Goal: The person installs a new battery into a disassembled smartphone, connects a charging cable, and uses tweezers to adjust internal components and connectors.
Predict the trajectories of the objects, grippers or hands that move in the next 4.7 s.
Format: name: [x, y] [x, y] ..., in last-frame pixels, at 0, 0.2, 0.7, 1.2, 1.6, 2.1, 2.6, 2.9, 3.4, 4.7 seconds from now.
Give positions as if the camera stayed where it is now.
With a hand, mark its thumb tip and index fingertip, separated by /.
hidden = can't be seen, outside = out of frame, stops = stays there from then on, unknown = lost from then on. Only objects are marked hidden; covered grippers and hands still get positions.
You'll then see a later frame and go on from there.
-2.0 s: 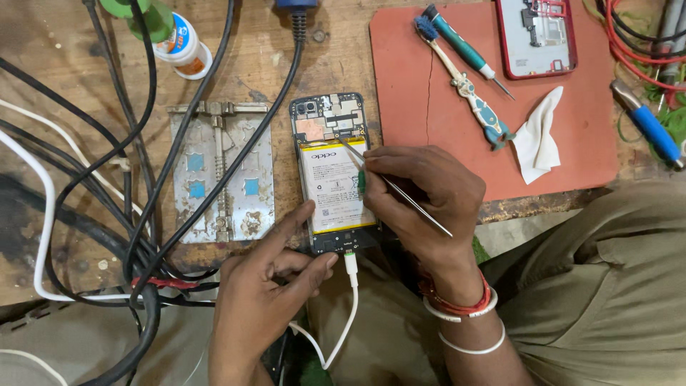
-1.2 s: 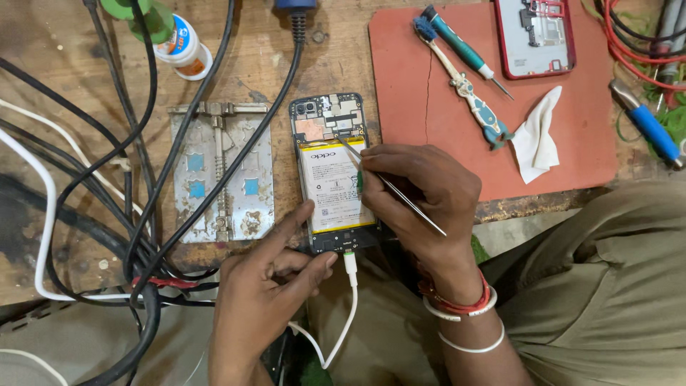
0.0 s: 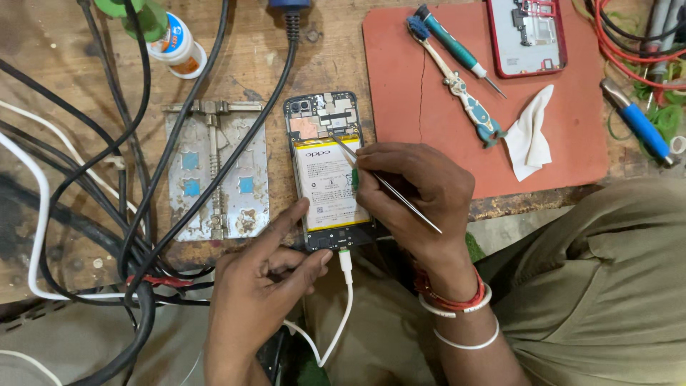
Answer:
metal tweezers: [388, 186] [387, 184] [389, 185] [389, 184] [404, 190] [414, 190] [392, 184] [389, 185] [387, 185] [383, 187]
right hand: [364, 175]/[367, 161] [364, 175]/[367, 161] [364, 174]/[367, 160] [364, 173]/[367, 158] [406, 167]/[383, 141] [373, 168]/[380, 155] [373, 175]/[377, 159] [370, 176]/[373, 162] stops

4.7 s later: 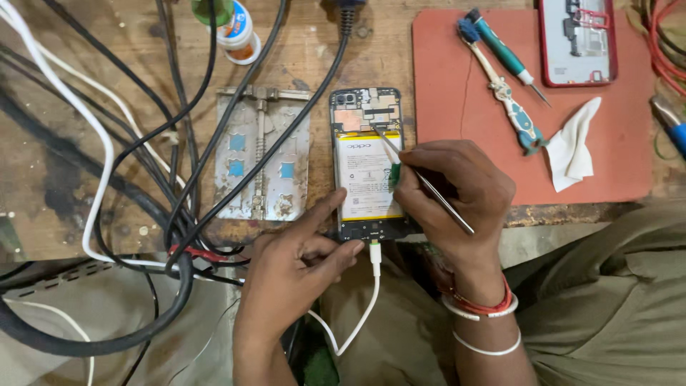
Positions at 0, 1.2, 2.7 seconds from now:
metal tweezers: [424, 181] [426, 181] [453, 135]
right hand: [408, 171]/[412, 157] [409, 170]/[412, 153] [447, 143]/[474, 128]

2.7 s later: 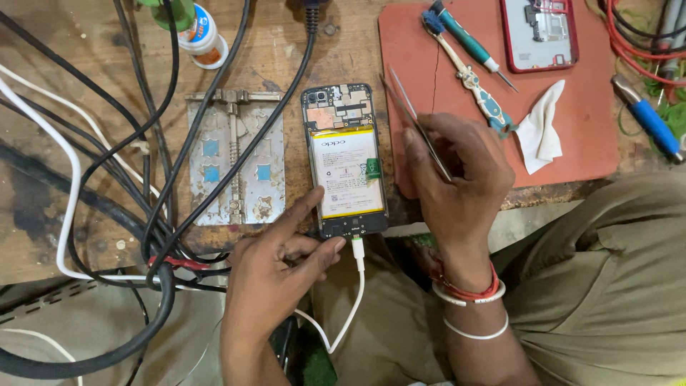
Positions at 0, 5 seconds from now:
metal tweezers: [419, 128] [419, 109]

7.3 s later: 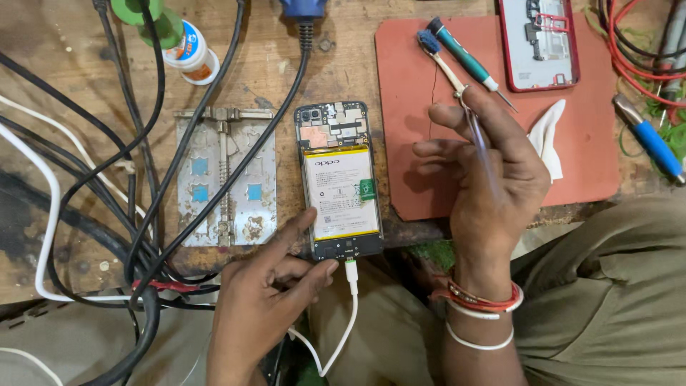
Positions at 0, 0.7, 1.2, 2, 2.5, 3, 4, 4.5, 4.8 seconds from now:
metal tweezers: [479, 145] [444, 161] [437, 170] [430, 168] [428, 169] [425, 167] [421, 170] stops
right hand: [468, 137]/[474, 94] [409, 138]/[419, 115] [397, 152]/[403, 143] [392, 149]/[397, 133] [391, 150]/[398, 141] [389, 147]/[398, 137] [382, 144]/[392, 132] stops

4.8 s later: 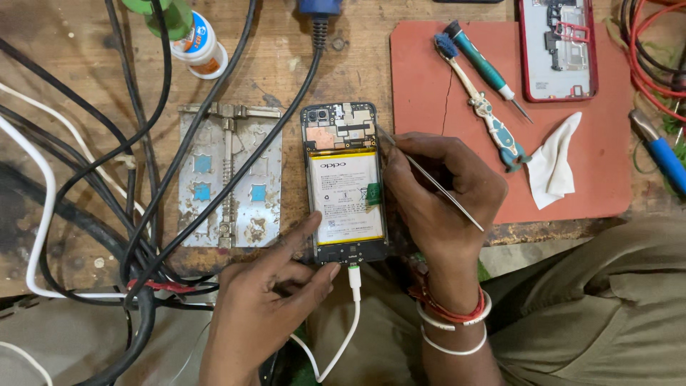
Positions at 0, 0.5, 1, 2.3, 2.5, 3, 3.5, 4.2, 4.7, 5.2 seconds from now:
metal tweezers: [430, 178] [431, 180] [429, 180] [428, 182] [428, 182] [430, 181] [449, 175] [480, 187] [463, 183] [473, 194]
right hand: [397, 151]/[406, 142] [395, 157]/[405, 144] [394, 156]/[403, 145] [395, 154]/[405, 144] [394, 154]/[402, 145] [394, 151]/[403, 143] [415, 138]/[430, 134] [464, 150]/[460, 143] [452, 138]/[434, 127] [501, 162]/[448, 131]

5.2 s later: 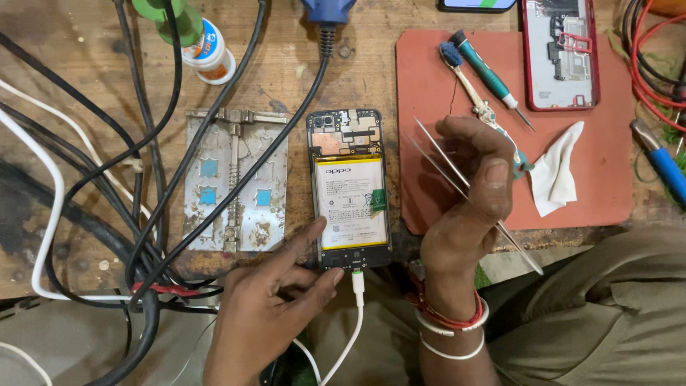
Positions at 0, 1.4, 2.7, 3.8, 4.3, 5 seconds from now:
metal tweezers: [475, 199] [436, 188] [429, 191] stops
right hand: [503, 168]/[450, 138] [404, 154]/[408, 148] [396, 156]/[400, 150] stops

